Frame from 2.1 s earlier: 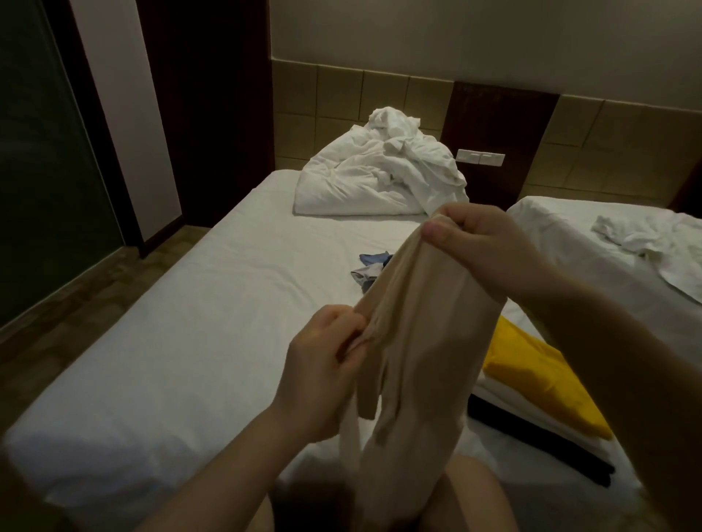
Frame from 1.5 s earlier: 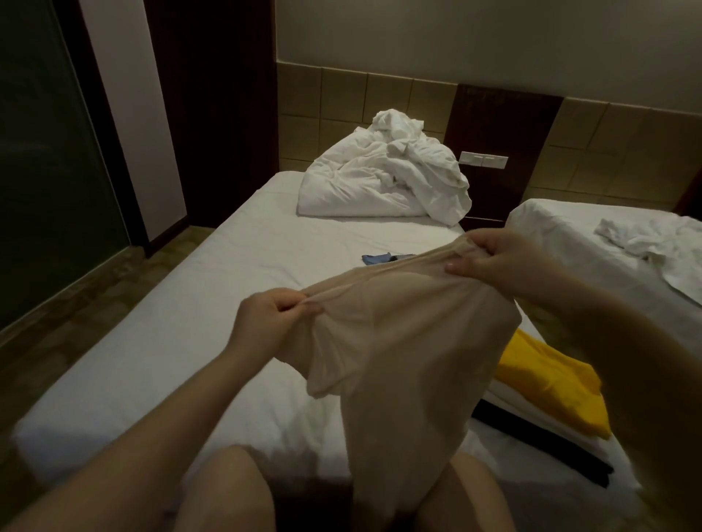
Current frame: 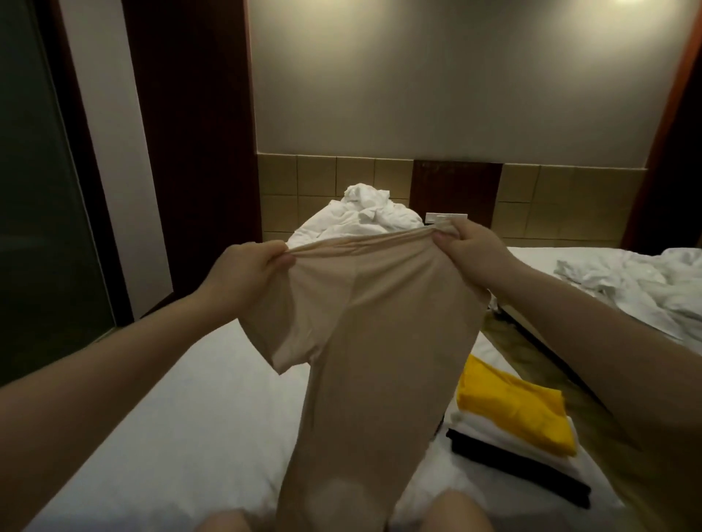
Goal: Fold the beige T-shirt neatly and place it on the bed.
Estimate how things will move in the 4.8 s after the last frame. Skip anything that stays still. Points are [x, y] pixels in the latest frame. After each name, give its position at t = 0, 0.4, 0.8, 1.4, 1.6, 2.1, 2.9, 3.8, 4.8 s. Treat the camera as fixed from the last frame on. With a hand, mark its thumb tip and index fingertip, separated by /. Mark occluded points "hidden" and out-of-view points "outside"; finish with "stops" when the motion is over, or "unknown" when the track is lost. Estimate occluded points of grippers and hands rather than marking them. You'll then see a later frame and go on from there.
beige T-shirt: [373, 356] [365, 369] [353, 374] [335, 349] [340, 338] [334, 347] [367, 366] [346, 360] [346, 301]
left hand: [294, 246]/[288, 261] [289, 261]/[277, 281] [274, 275]/[260, 275] [255, 247]/[254, 247] [255, 234]/[252, 233] [236, 234]/[241, 247] [246, 247]/[247, 261] [263, 299]/[261, 297] [277, 294]/[277, 304]
right hand: [433, 227]/[424, 223] [417, 284]/[420, 271] [400, 284]/[402, 274] [400, 254]/[409, 250] [403, 219]/[400, 213] [419, 250]/[423, 252] [438, 245]/[440, 258] [407, 282]/[400, 286] [418, 292]/[414, 298]

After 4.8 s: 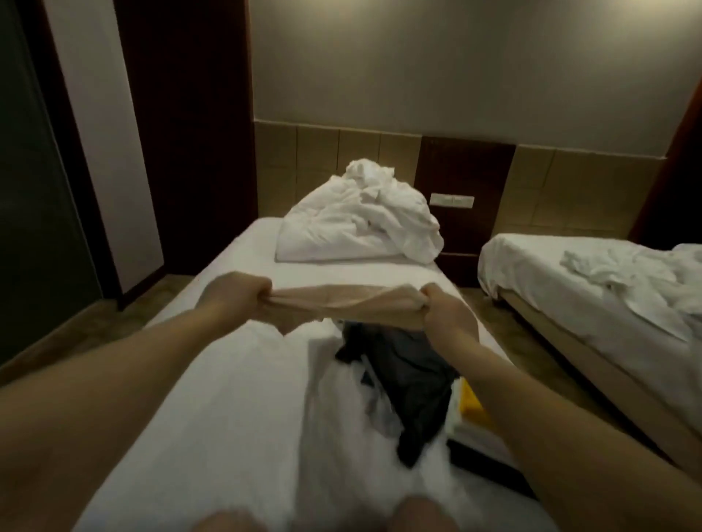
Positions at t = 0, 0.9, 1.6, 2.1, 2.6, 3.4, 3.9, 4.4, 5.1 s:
beige T-shirt: [346, 305] [347, 488] [337, 496] [330, 523] [329, 522] [327, 516] [324, 516] [327, 516] [343, 510]
left hand: [265, 294]/[264, 305] outside outside outside outside outside outside outside outside
right hand: [430, 297]/[425, 303] outside outside outside outside outside outside outside outside

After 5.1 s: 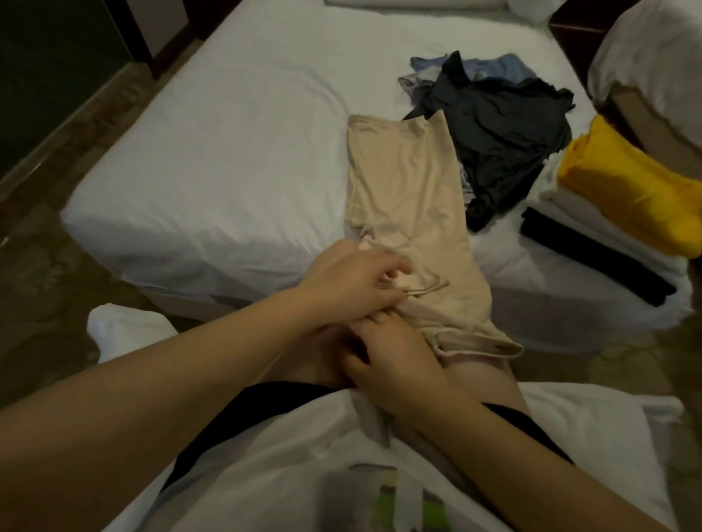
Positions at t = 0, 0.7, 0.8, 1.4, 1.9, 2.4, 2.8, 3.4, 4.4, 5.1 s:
beige T-shirt: [417, 230] [410, 209] [408, 251] [405, 237] [403, 242] [398, 193] [401, 188] [405, 172] [403, 181] [406, 187]
left hand: [410, 295]/[410, 270] [364, 284]/[383, 268] [370, 288]/[390, 265] [381, 324]/[388, 288] [361, 175]/[368, 167] [360, 139]/[354, 128] [372, 124]/[362, 120] [381, 111]/[383, 109] [370, 124]/[363, 129] [386, 107]/[390, 113]
right hand: [339, 344]/[330, 316] [357, 234]/[376, 229] [353, 230]/[365, 215] [403, 289]/[406, 254] [418, 182]/[417, 164] [416, 126]/[409, 120] [418, 135]/[418, 128] [422, 135]/[412, 111] [430, 130]/[436, 127] [448, 131]/[449, 128]

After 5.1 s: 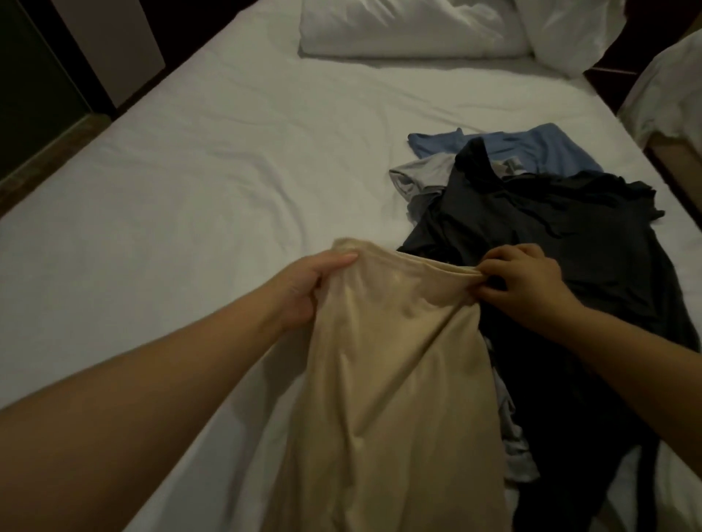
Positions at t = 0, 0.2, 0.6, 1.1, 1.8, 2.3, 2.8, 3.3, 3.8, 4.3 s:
beige T-shirt: [397, 400] [394, 406] [396, 398] [400, 400] [389, 375] [374, 375] [379, 412] outside outside outside
left hand: [359, 260]/[367, 264] [368, 276]/[368, 283] [353, 262]/[357, 267] [367, 306]/[383, 297] [328, 243]/[323, 250] [313, 244]/[313, 238] [325, 270]/[294, 246] outside unknown
right hand: [471, 283]/[472, 272] [467, 269]/[467, 266] [466, 268]/[484, 283] [488, 299]/[494, 299] [469, 269]/[473, 268] [434, 237]/[440, 232] [421, 260]/[456, 233] outside unknown

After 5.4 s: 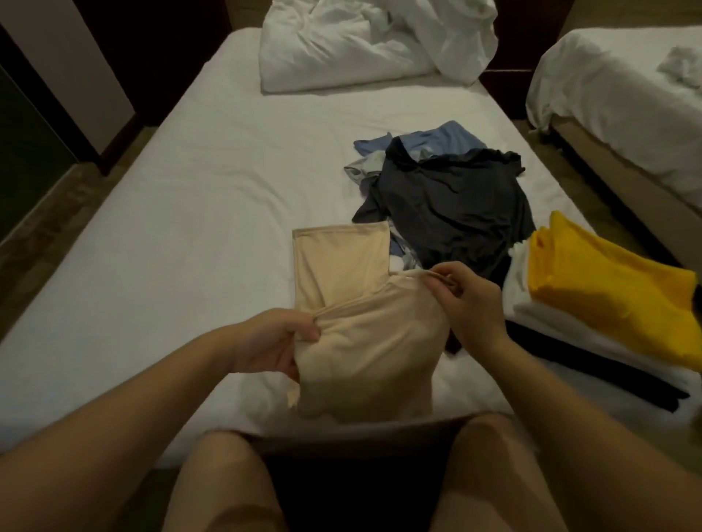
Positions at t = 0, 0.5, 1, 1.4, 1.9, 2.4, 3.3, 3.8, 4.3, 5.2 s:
beige T-shirt: [364, 329] [351, 313] [346, 295] [349, 291] [349, 331] [345, 379] [346, 317] stops
left hand: [314, 360]/[338, 347] [309, 249]/[320, 255] [300, 264]/[294, 264] [308, 337]/[308, 346] [292, 407]/[289, 409] [271, 460]/[257, 420] [290, 276]/[291, 282] [296, 332]/[285, 336] [287, 341]/[287, 348] [277, 346]/[275, 354]
right hand: [423, 276]/[426, 276] [370, 219]/[375, 224] [390, 260]/[416, 239] [399, 341]/[403, 340] [409, 398]/[412, 398] [421, 450]/[436, 418] [386, 279]/[388, 283] [392, 318]/[407, 317] [398, 323]/[400, 333] [395, 330]/[410, 322]

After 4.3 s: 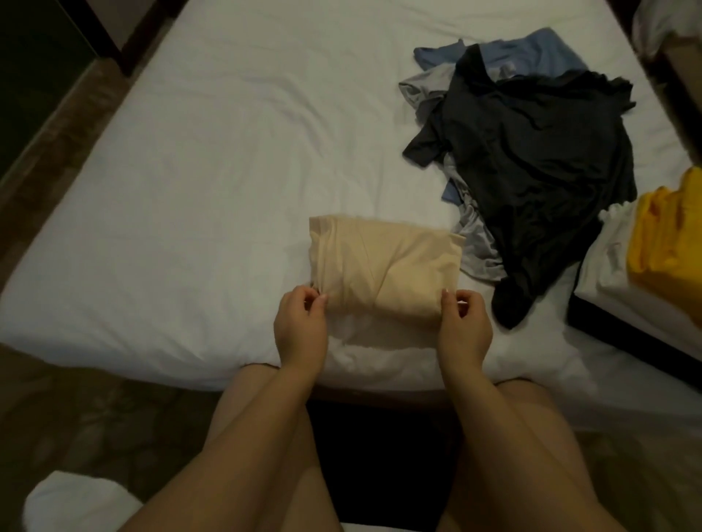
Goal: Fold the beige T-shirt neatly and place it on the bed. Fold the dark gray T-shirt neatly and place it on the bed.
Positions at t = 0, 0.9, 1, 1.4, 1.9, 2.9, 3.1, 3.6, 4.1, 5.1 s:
beige T-shirt: [384, 268] [388, 267] [385, 273] [380, 268] [489, 202] outside outside stops
dark gray T-shirt: [534, 159] [534, 159] [534, 159] [534, 159] [534, 159] [534, 159] [534, 159] [544, 152] [521, 181] [509, 211]
left hand: [319, 293]/[318, 300] [307, 298]/[305, 305] [309, 310]/[311, 314] [344, 246]/[309, 247] [452, 140]/[393, 115] [697, 175]/[658, 154] [520, 185]/[513, 188] [407, 188]/[414, 200] [445, 206]/[456, 220] [434, 297]/[431, 300]
right hand: [449, 288]/[448, 299] [443, 295]/[463, 288] [436, 304]/[455, 289] [424, 256]/[444, 260] [594, 192]/[605, 150] outside [556, 212]/[542, 207] [492, 191]/[501, 200] [464, 253]/[476, 268] [431, 270]/[438, 283]

